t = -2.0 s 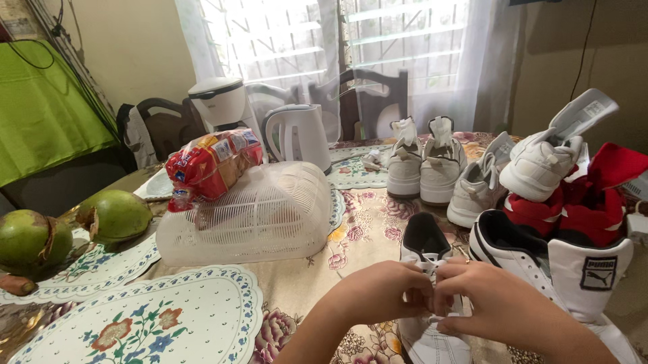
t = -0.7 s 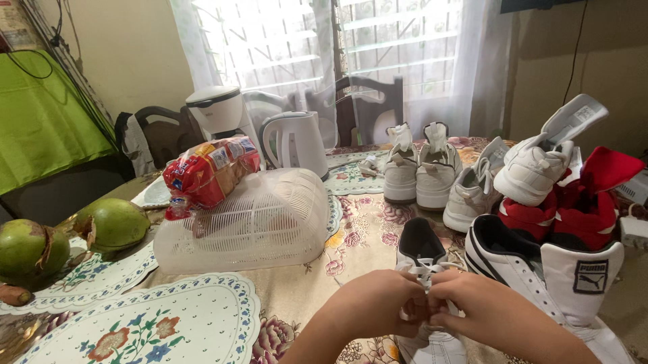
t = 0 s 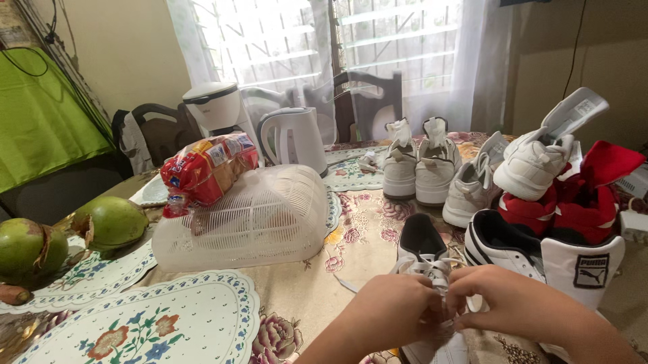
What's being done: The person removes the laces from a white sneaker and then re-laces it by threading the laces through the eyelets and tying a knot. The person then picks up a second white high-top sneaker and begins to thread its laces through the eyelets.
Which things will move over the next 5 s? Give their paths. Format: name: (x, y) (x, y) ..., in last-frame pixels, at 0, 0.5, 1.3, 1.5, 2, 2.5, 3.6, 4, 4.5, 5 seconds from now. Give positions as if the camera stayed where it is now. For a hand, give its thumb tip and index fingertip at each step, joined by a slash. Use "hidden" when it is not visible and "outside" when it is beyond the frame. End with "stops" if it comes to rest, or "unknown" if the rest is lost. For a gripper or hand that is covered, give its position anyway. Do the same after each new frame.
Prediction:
white low-top sneaker with black lining: (429, 288) (428, 288) (425, 277) (424, 275) (422, 284) (421, 294) (423, 298) (432, 290) (430, 294) (427, 298)
white shoelace: (433, 280) (430, 278) (425, 268) (422, 267) (421, 275) (431, 298) stops
left hand: (437, 331)/(436, 320) (429, 330)/(435, 326) (429, 314)/(436, 306) (435, 307)/(445, 299) (416, 320)/(426, 316) (420, 257)/(414, 255) (412, 260)/(404, 256) (412, 255)/(404, 245) (412, 261)/(413, 252) (417, 262)/(413, 270)
right hand: (458, 329)/(458, 320) (450, 334)/(446, 307) (447, 307)/(441, 289) (443, 290)/(442, 275) (441, 262)/(426, 239) (435, 255)/(439, 257) (421, 272)/(419, 260) (430, 251)/(431, 248) (427, 260)/(425, 261) (436, 262)/(434, 249)

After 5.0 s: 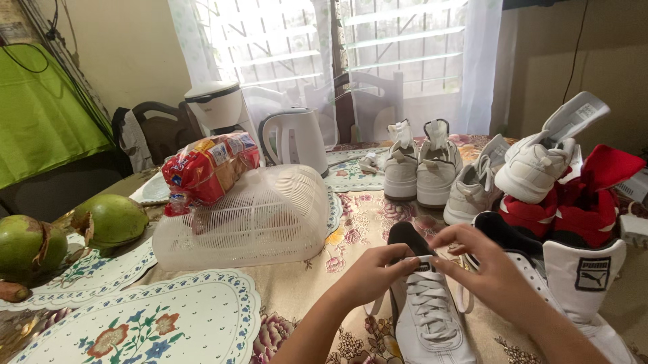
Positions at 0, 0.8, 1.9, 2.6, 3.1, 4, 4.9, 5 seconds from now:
white low-top sneaker with black lining: (427, 298) (425, 298) (426, 299) (416, 298) (413, 298) (413, 299) (427, 299) (427, 299)
right hand: (436, 262)/(435, 250) (442, 278)/(434, 279) (441, 277)/(434, 273) (417, 313)/(432, 304) (417, 305)/(428, 294) (418, 316)/(432, 310) (485, 241)/(482, 229) (479, 250)/(488, 214)

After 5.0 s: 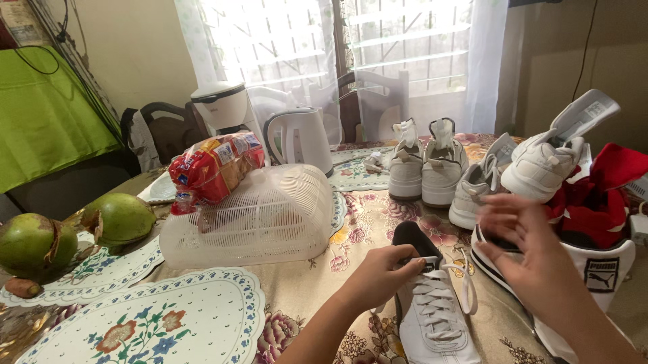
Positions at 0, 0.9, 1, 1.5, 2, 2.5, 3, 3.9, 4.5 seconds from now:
white low-top sneaker with black lining: (432, 298) (423, 298) (417, 298) (421, 299) (421, 299) (422, 300) (425, 300) (423, 295) (420, 289)
white shoelace: (437, 303) (437, 303) (437, 303) (437, 303) (423, 292) (426, 296) (429, 294) (425, 283) (425, 275)
left hand: (422, 263)/(416, 270) (410, 245)/(412, 253) (409, 248)/(409, 256) (417, 262)/(410, 254) (416, 259)/(409, 256) (405, 268)/(400, 257) (421, 285)/(418, 267) (410, 330)/(416, 316) (426, 347)/(416, 324)
right hand: (485, 250)/(495, 213) (416, 307)/(423, 237) (432, 262)/(435, 238) (436, 256)/(433, 247) (436, 259)/(435, 266) (443, 261)/(446, 265) (436, 261)/(439, 268) (432, 335)/(439, 323) (439, 321)/(437, 308)

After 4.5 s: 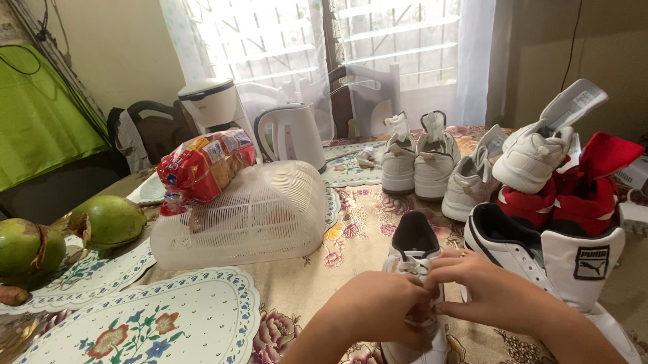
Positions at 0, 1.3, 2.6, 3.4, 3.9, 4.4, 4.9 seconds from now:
left hand: (422, 341)/(411, 318) (410, 325)/(406, 307) (418, 306)/(425, 299) (400, 300)/(403, 294) (407, 302)/(403, 300) (406, 284)/(402, 275) (417, 305)/(402, 290)
right hand: (435, 314)/(432, 301) (434, 333)/(435, 318) (428, 299)/(419, 280) (424, 297)/(431, 285) (425, 299)/(429, 287) (425, 294)/(436, 287) (424, 301)/(429, 280)

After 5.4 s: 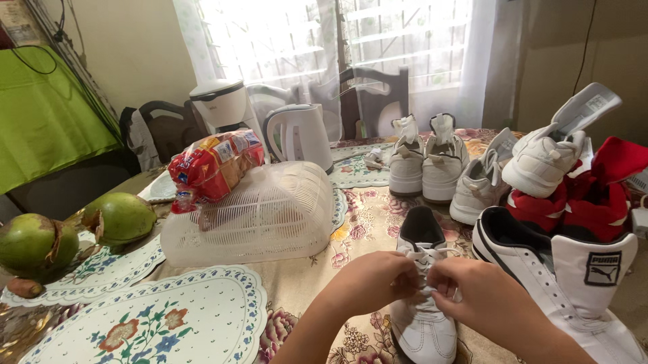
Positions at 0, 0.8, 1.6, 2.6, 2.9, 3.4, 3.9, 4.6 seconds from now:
left hand: (416, 295)/(413, 284) (403, 253)/(404, 236) (409, 256)/(407, 248) (373, 222)/(371, 223) (411, 259)/(397, 263) (397, 232)/(397, 248) (410, 231)/(421, 241) (376, 215)/(378, 225)
right hand: (428, 297)/(429, 280) (445, 265)/(436, 233) (447, 252)/(449, 249) (449, 261)/(458, 253) (454, 261)/(461, 261) (465, 237)/(462, 242) (461, 237)/(442, 237) (453, 249)/(441, 242)

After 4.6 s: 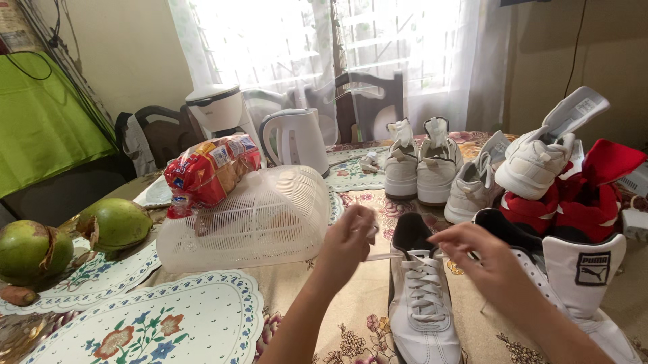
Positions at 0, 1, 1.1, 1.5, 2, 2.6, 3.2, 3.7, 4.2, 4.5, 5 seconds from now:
white shoelace: (422, 279) (425, 283) (420, 282) (426, 283) (421, 281) (428, 282) (430, 286) (428, 283) (428, 272) (424, 266) (423, 265)
left hand: (373, 219)/(374, 229) (377, 254)/(370, 256) (376, 255)/(368, 257) (409, 268)/(395, 264) (395, 245)/(393, 249) (410, 255)/(407, 250) (412, 261)/(399, 260) (393, 254)/(381, 272) (408, 239)/(421, 243) (419, 246)/(430, 244) (414, 245)/(429, 248)
right hand: (448, 252)/(436, 245) (441, 256)/(434, 259) (444, 254)/(433, 247) (443, 254)/(438, 250) (462, 230)/(441, 243) (459, 238)/(446, 239) (439, 255)/(443, 262) (455, 257)/(467, 269) (451, 246)/(436, 245) (445, 250)/(430, 238) (424, 259)/(434, 238)

